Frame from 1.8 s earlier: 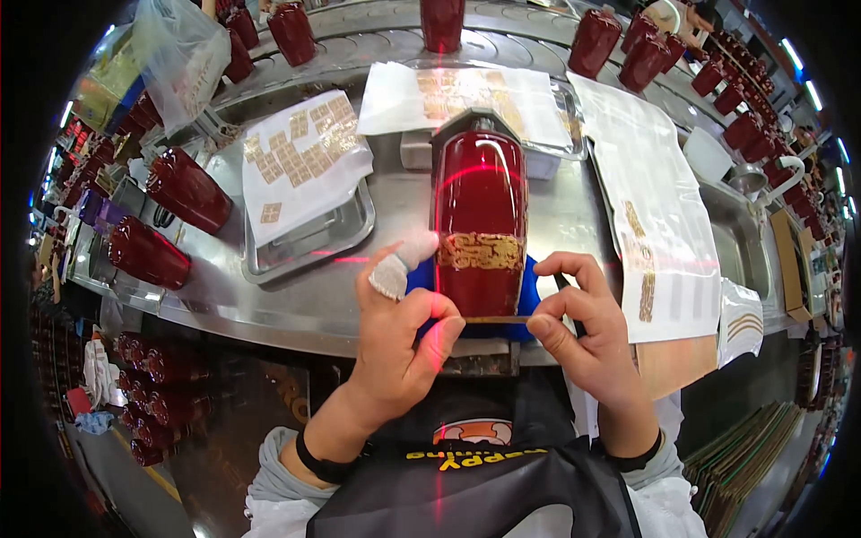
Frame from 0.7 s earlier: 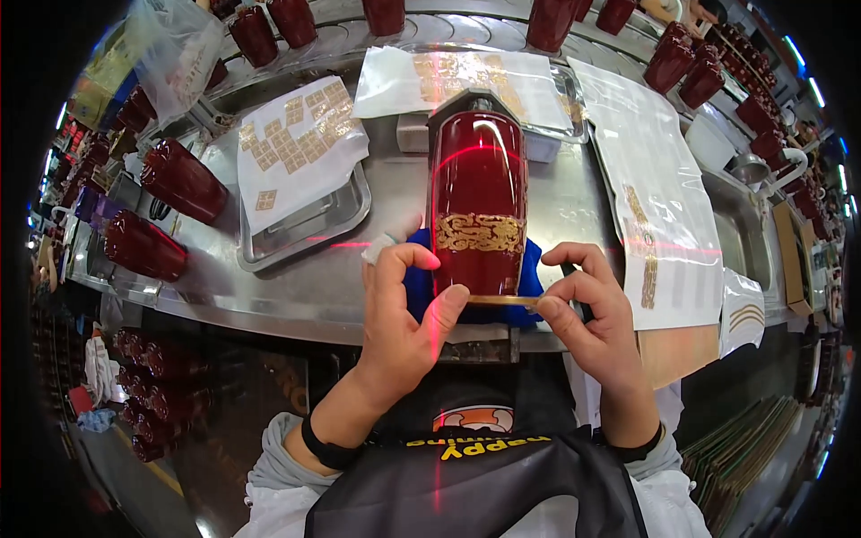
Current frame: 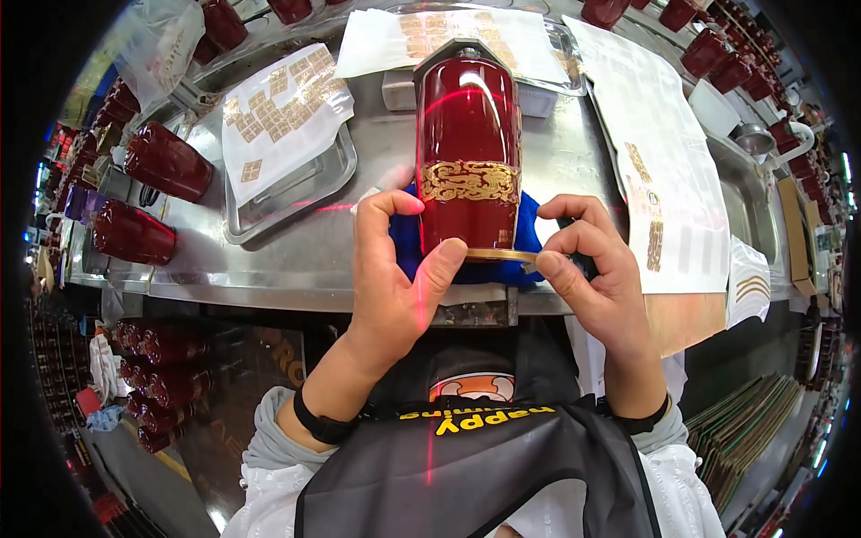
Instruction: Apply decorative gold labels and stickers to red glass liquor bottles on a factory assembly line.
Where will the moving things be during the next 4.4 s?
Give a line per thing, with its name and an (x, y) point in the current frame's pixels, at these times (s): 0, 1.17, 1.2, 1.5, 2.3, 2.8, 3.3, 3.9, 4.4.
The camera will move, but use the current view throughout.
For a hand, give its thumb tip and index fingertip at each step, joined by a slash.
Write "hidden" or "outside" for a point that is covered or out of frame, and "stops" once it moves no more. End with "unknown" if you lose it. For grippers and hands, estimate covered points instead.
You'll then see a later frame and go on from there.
thin gold strip decal: (499, 254) (499, 259) (499, 259) (500, 259) (501, 259) (505, 258) (519, 262) stops
green plastic squeegee: hidden (578, 267) (578, 267) (577, 265) (578, 266) (580, 264) (608, 267) (605, 266) (600, 264)
left hand: (455, 243)/(415, 210) (453, 246)/(417, 209) (456, 248)/(417, 210) (459, 250)/(414, 210) (456, 252)/(415, 208) (445, 289)/(451, 297) (444, 296)/(462, 299) (443, 297)/(469, 303) (453, 285)/(475, 287)
right hand: (539, 263)/(547, 257) (538, 267)/(545, 268) (538, 267)/(545, 268) (537, 265)/(546, 267) (534, 269)/(547, 265) (539, 269)/(549, 267) (572, 273)/(580, 280) (567, 270)/(574, 274) (564, 268)/(575, 276)

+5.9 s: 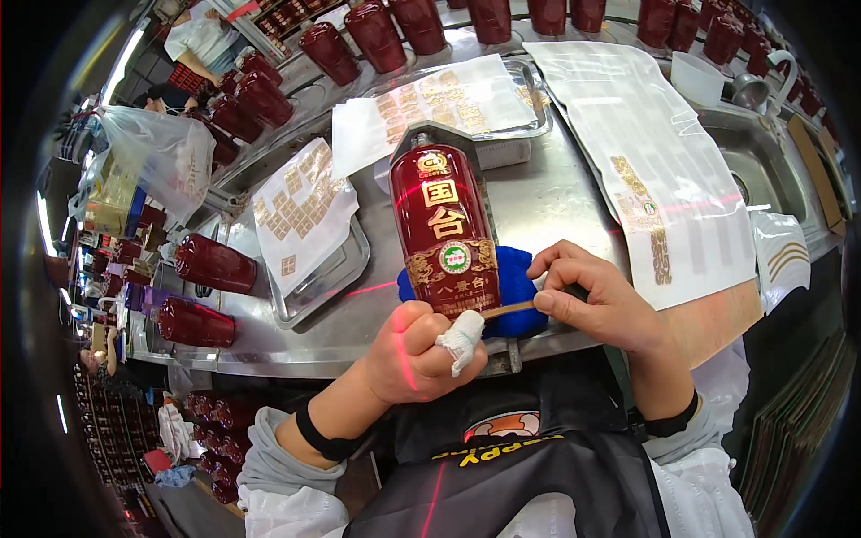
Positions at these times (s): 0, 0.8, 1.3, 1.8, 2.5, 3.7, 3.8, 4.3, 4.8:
thin gold strip decal: (503, 309) (497, 313) (491, 315) (481, 319) (492, 318) (498, 314) (509, 311) (492, 315) (504, 312)
left hand: (454, 345)/(455, 352) (452, 351)/(462, 351) (447, 354)/(454, 352) (437, 340)/(434, 346) (443, 352)/(452, 360) (463, 348)/(477, 356) (474, 344)/(489, 341) (451, 345)/(459, 353) (460, 347)/(478, 357)

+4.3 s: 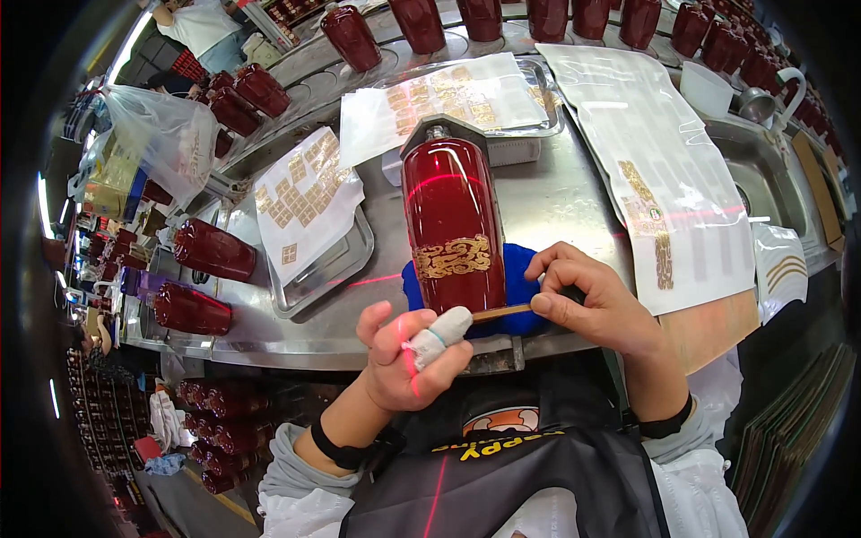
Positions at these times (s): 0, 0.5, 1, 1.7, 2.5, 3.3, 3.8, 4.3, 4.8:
thin gold strip decal: (498, 312) (510, 309) (507, 309) (496, 310) (501, 307) (492, 311) (493, 311) (490, 309) (480, 311)
green plastic squeegee: (572, 293) (570, 294) (569, 294) (562, 293) (556, 292) (549, 292) (549, 292) (556, 282) (547, 329)
left hand: (455, 340)/(464, 348) (464, 343)/(482, 353) (463, 332)/(478, 343) (451, 339)/(467, 345) (461, 333)/(475, 344) (453, 342)/(469, 346) (463, 334)/(471, 341) (457, 337)/(473, 345) (456, 328)/(457, 308)
right hand: (533, 306)/(551, 304) (534, 307)/(551, 307) (532, 306)/(549, 306) (525, 305)/(543, 303) (517, 308)/(536, 301) (509, 308)/(528, 302) (509, 304)/(528, 299) (550, 275)/(538, 233) (546, 318)/(537, 288)

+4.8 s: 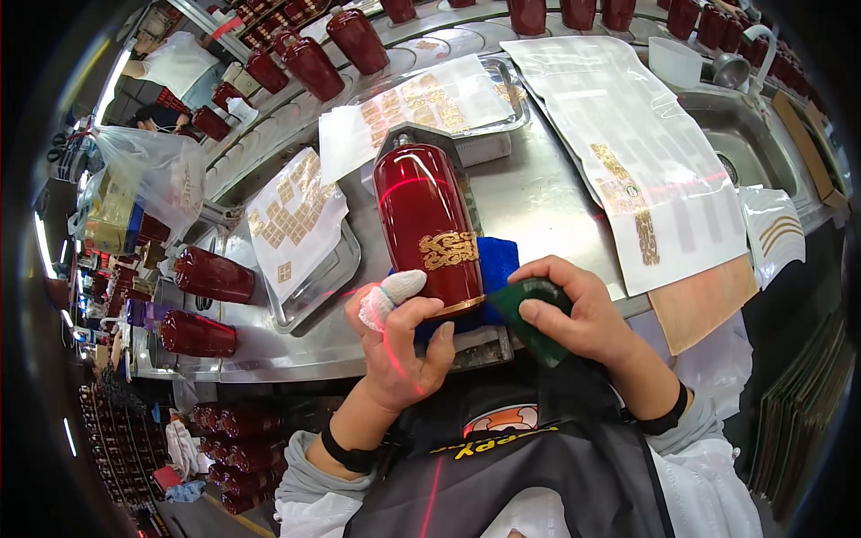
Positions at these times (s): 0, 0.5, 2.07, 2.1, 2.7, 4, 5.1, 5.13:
thin gold strip decal: (461, 305) (459, 307) (455, 306) (456, 304) (443, 309) (439, 312) (455, 311) (450, 311)
green plastic squeegee: (530, 316) (516, 321) (504, 299) (497, 301) (500, 302) (506, 301) (454, 336) (458, 330)
left hand: (442, 324)/(437, 303) (451, 314)/(434, 294) (454, 310)/(426, 256) (455, 309)/(425, 255) (458, 312)/(407, 249) (457, 312)/(390, 245) (461, 311)/(395, 234) (461, 311)/(395, 235)
right hand: (528, 306)/(516, 277) (513, 318)/(501, 291) (497, 279)/(509, 258) (498, 278)/(509, 259) (488, 286)/(500, 266) (496, 285)/(504, 267) (487, 351)/(461, 342) (488, 348)/(463, 339)

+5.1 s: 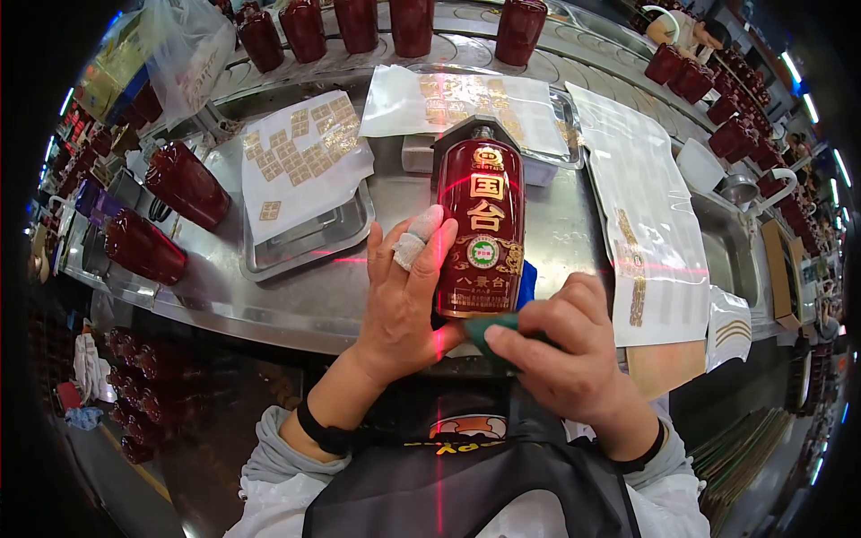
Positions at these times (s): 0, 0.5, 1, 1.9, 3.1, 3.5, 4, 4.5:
green plastic squeegee: (491, 338) (535, 318) (552, 252) (524, 299) (571, 273) (576, 267) (584, 274) (599, 260)
square gold character sticker: (269, 210) (269, 210) (269, 210) (269, 210) hidden (262, 213) (254, 213) (377, 177)
left hand: (470, 317)/(450, 221) (470, 324)/(442, 240) (458, 322)/(426, 236) (464, 323)/(437, 233) (315, 231)/(312, 213) (262, 211)/(231, 210) (247, 213)/(234, 221) (347, 187)/(345, 187)
right hand: (512, 363)/(501, 349) (526, 337)/(528, 302) (544, 242)/(551, 224) (510, 319)/(499, 291) (565, 272)/(575, 256) (566, 267)/(578, 252) (577, 273)/(590, 258) (600, 251)/(603, 217)

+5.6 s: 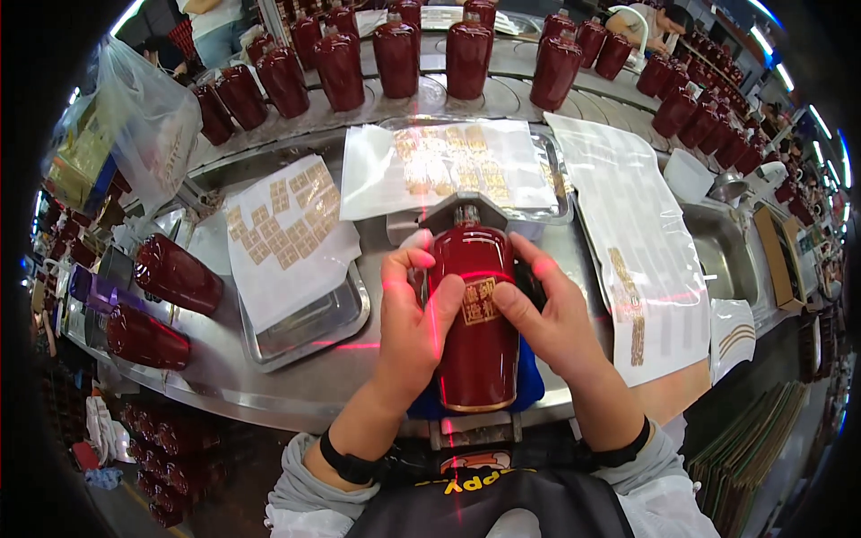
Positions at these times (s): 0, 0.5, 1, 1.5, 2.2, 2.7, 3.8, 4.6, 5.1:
left hand: (463, 285)/(431, 255) (472, 293)/(433, 257) (474, 291)/(433, 251) (475, 290)/(432, 240) stops

